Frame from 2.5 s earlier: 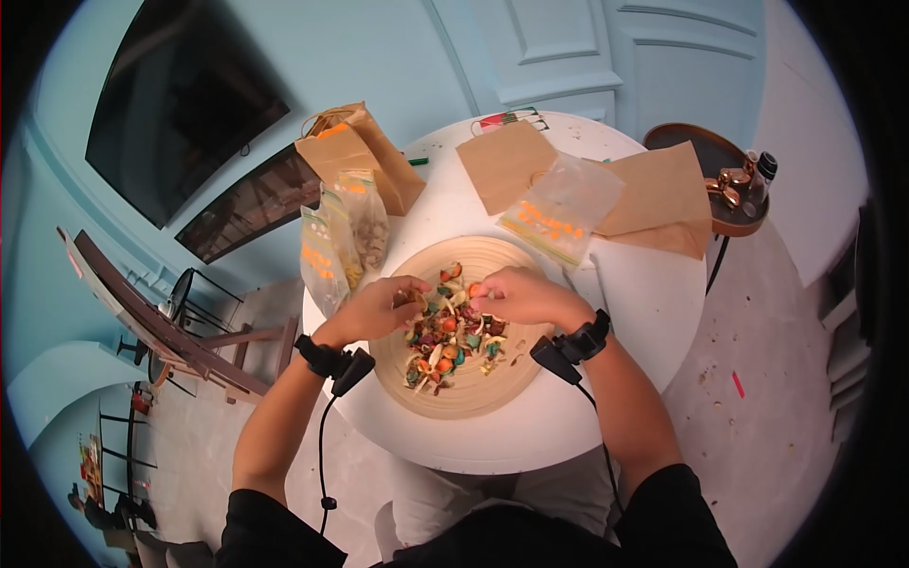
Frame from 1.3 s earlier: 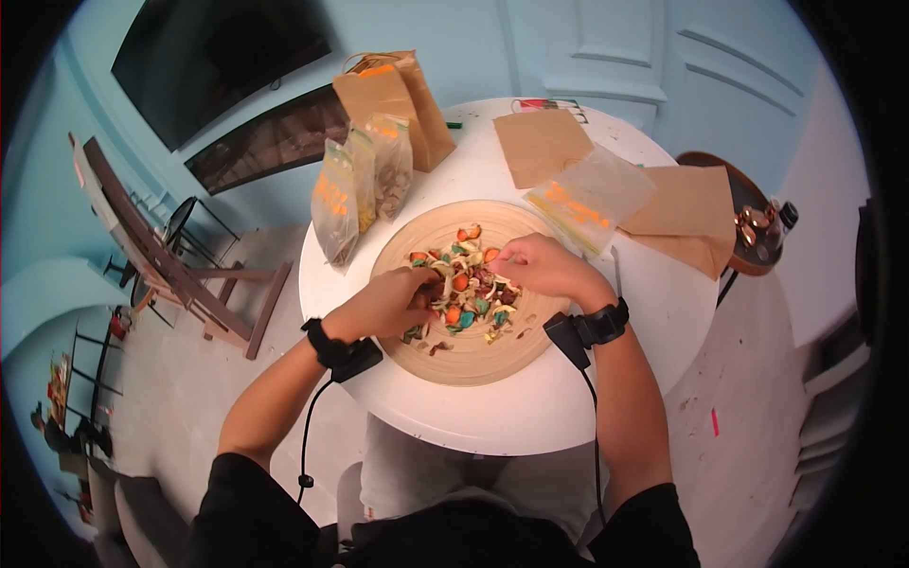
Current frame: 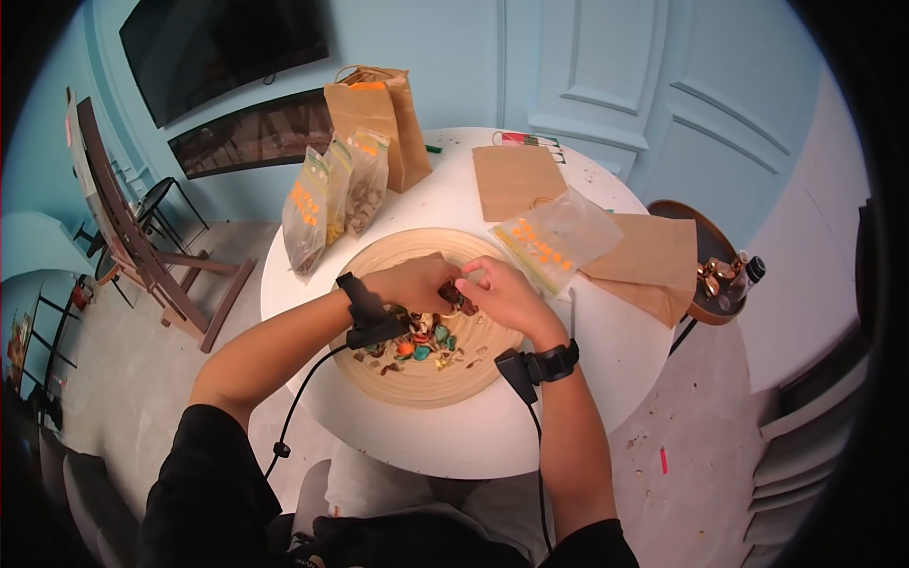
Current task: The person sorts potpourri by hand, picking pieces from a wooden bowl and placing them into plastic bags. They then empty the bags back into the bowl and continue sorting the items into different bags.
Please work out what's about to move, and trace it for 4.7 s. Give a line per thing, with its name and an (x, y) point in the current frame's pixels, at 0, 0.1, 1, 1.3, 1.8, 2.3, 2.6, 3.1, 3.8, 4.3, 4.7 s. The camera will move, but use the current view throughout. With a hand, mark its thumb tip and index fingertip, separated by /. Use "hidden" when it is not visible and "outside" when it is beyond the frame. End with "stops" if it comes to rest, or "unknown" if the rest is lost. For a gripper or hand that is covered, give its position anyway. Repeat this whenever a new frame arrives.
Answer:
zip bag for brown pine cones: (305, 216) (305, 216) (305, 216) (305, 216) (305, 216) (305, 216) (305, 216) (305, 216) (292, 219) (317, 229) (383, 297)
pile of mixed potpourri: (430, 327) (429, 324) (409, 324) (409, 324) (423, 325) (427, 326) (425, 337) stops
left hand: (447, 314)/(459, 294) (441, 306)/(452, 290) (373, 284)/(377, 273) (362, 324)/(360, 304) (389, 331)/(395, 312) (410, 312)/(415, 293) (412, 298)/(412, 292) (373, 258)/(362, 228) (289, 230)/(294, 227) (281, 223)/(329, 223) (344, 277)/(391, 284)
right hand: (458, 285)/(465, 275) (458, 284)/(465, 273) (454, 289)/(458, 287) (457, 290)/(461, 289) (454, 290)/(459, 287) (450, 294)/(453, 292) (452, 292)/(455, 291) (452, 291)/(456, 288) (447, 299)/(452, 297) (442, 306)/(446, 269) (444, 331)/(436, 247)

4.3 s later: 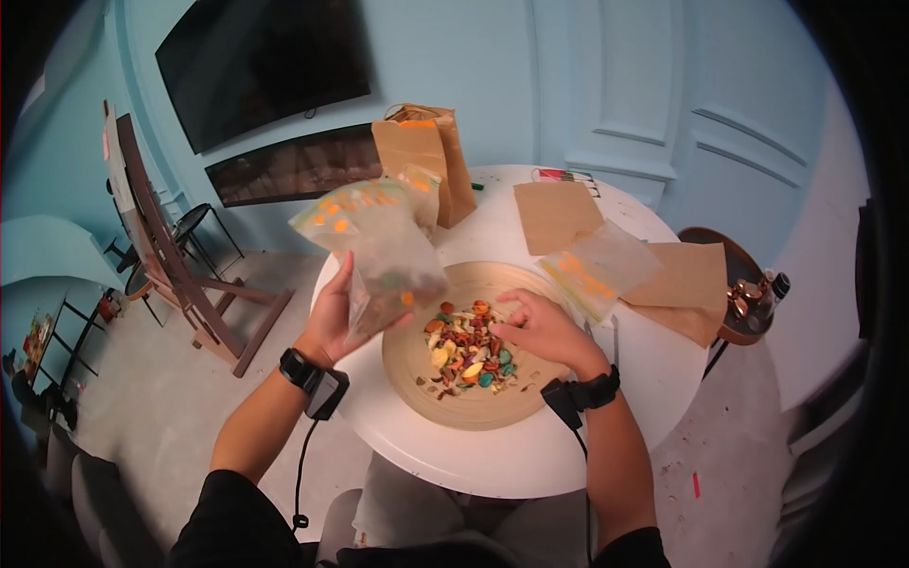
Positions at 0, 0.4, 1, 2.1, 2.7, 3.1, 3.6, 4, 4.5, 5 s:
zip bag for brown pine cones: (381, 258) (448, 325) (471, 349) (486, 293) (482, 259) (473, 267) (483, 275) (492, 275) (493, 285) (462, 219)
left hand: (346, 251)/(391, 253) (408, 305)/(453, 312) (429, 328)/(478, 349) (465, 326)/(459, 290) (418, 265)/(426, 272) (406, 266)/(417, 271) (418, 279)/(426, 286) (438, 299)/(438, 299) (417, 281)/(427, 294) (396, 225)/(409, 239)
right hand: (498, 334)/(500, 299) (504, 355)/(494, 278) (513, 345)/(492, 325) (529, 279)/(510, 302) (531, 276)/(516, 269) (518, 286)/(509, 272) (529, 273)/(520, 270) (528, 276)/(520, 260) (517, 285)/(513, 265) (520, 278)/(517, 271)

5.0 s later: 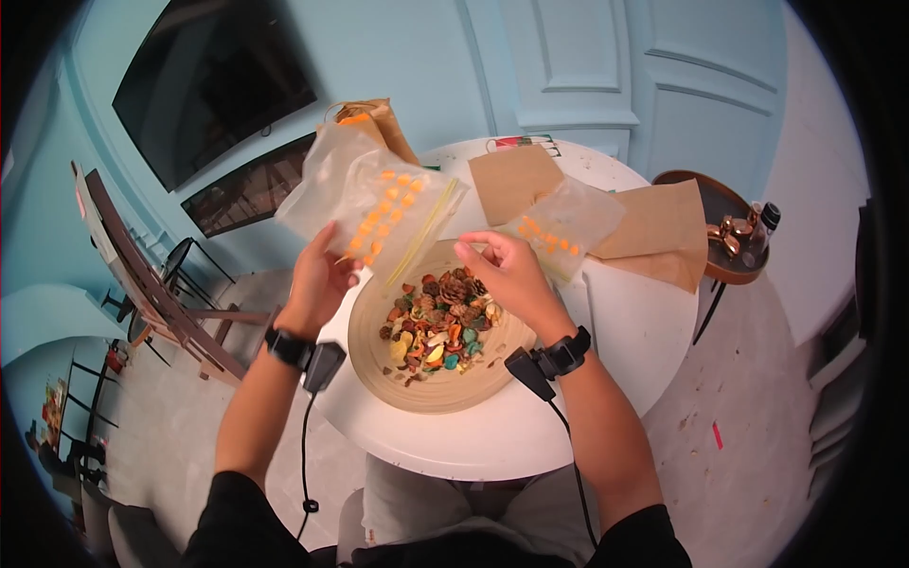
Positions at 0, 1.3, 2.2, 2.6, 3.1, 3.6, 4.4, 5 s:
zip bag for brown pine cones: (369, 202) (483, 208) stops
zip bag for yellow petals: hidden (321, 237) (378, 314) (404, 307) (430, 271) (415, 254) (405, 273) (399, 227)
left hand: (332, 221)/(351, 232) (304, 248)/(310, 248) (351, 289)/(382, 295) (375, 287)/(398, 290) (375, 264)/(392, 275) (359, 233)/(370, 220) (354, 222)/(361, 214) (384, 248)/(390, 230)
right hand: (458, 250)/(460, 243) (465, 248)/(466, 254) (435, 305)/(455, 213) (419, 353)/(403, 265) (457, 246)/(433, 256) (465, 239)/(442, 234) (432, 295)/(422, 272) (450, 251)/(437, 245)

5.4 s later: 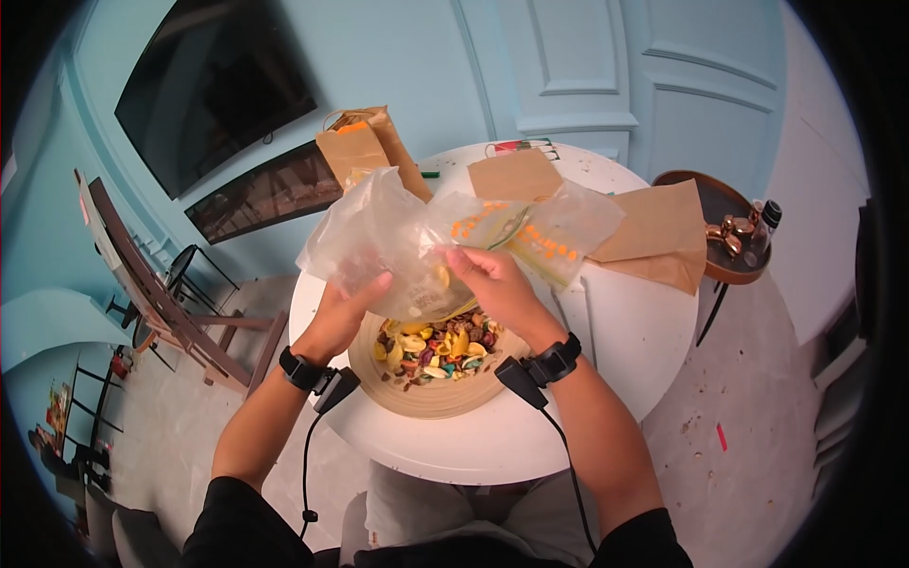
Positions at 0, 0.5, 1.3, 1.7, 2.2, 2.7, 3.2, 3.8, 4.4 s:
zip bag for yellow petals: (384, 247) (400, 228) (469, 202) stops
zip bag for beige pods: (362, 207) (362, 207) (362, 207) (362, 207) (342, 209) (249, 275) (300, 323) (366, 272) (423, 251)
left hand: (382, 270)/(379, 246) (387, 287)/(390, 258) (439, 203)/(440, 213) (370, 235)/(335, 212) (349, 253)/(338, 232) (308, 277)/(309, 233) (321, 275)/(372, 240) (363, 269)/(378, 190) (363, 247)/(373, 233)
right hand: (452, 249)/(433, 250) (478, 229)/(456, 234) (510, 221)/(529, 212) (497, 232)/(510, 220) (489, 241)/(495, 231) (478, 248)/(484, 240) (436, 275)/(451, 254) (429, 303)/(452, 246) (429, 306)/(453, 252)

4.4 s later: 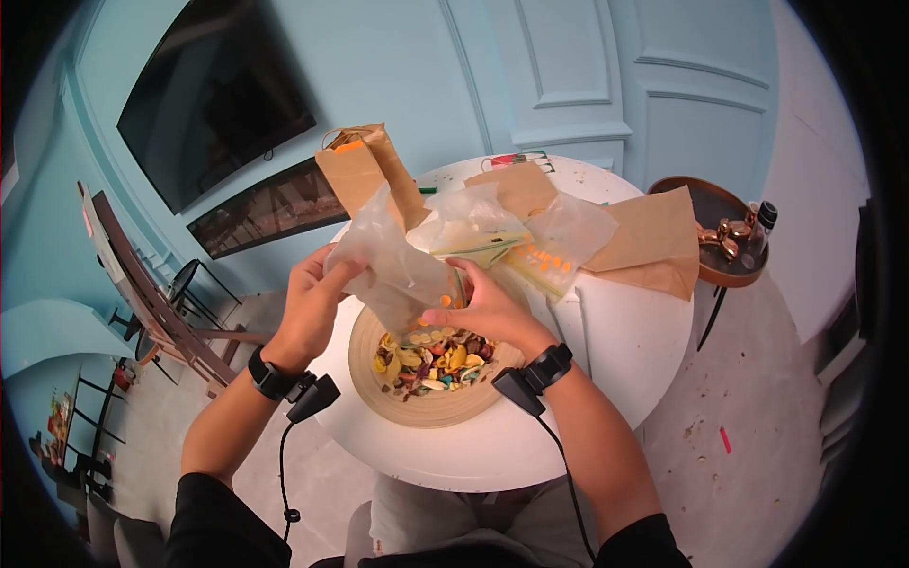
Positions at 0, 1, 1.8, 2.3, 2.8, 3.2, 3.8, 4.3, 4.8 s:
zip bag for beige pods: (393, 270) (392, 279) (389, 263) (391, 260) (388, 252) (352, 227) (344, 257) (340, 280) (340, 280)
pile of mixed potpourri: (433, 361) (433, 361) (433, 361) (433, 361) (433, 361) (433, 361) (433, 361) (433, 361) (422, 338)
left hand: (361, 263)/(371, 250) (343, 262)/(355, 245) (286, 246)/(296, 241) (292, 236)/(303, 235) (340, 267)/(340, 241) (295, 238)/(311, 237) (303, 275)/(318, 276) (327, 294)/(334, 313) (425, 317)/(410, 295)
right hand: (426, 319)/(450, 266) (441, 286)/(443, 282) (462, 260)/(461, 263) (465, 256)/(461, 258) (468, 252)/(462, 254) (469, 249)/(461, 245) (464, 254)/(455, 256) (461, 261)/(456, 262) (441, 299)/(454, 279)

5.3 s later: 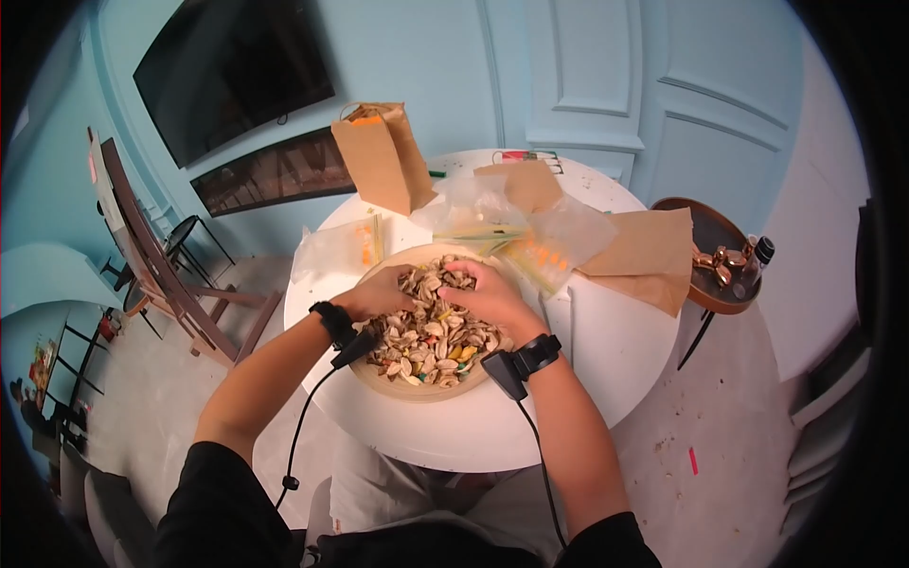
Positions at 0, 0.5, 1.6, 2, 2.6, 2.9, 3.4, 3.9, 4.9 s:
pile of mixed potpourri: (433, 327) (424, 339) (328, 325) (332, 327) (310, 323) (311, 324) (307, 328) (298, 327) (324, 326)
left hand: (416, 311)/(426, 280) (404, 286)/(411, 268) (369, 340)/(372, 307) (374, 339)/(374, 315) (373, 337)/(375, 305) (368, 336)/(369, 306) (362, 333)/(361, 300) (357, 326)/(359, 297) (362, 324)/(363, 298)
right hand: (440, 294)/(447, 270) (448, 272)/(448, 269) (424, 347)/(426, 285) (432, 327)/(430, 285) (398, 330)/(400, 275) (414, 338)/(397, 287) (411, 315)/(397, 282) (395, 313)/(387, 283) (432, 318)/(418, 276)

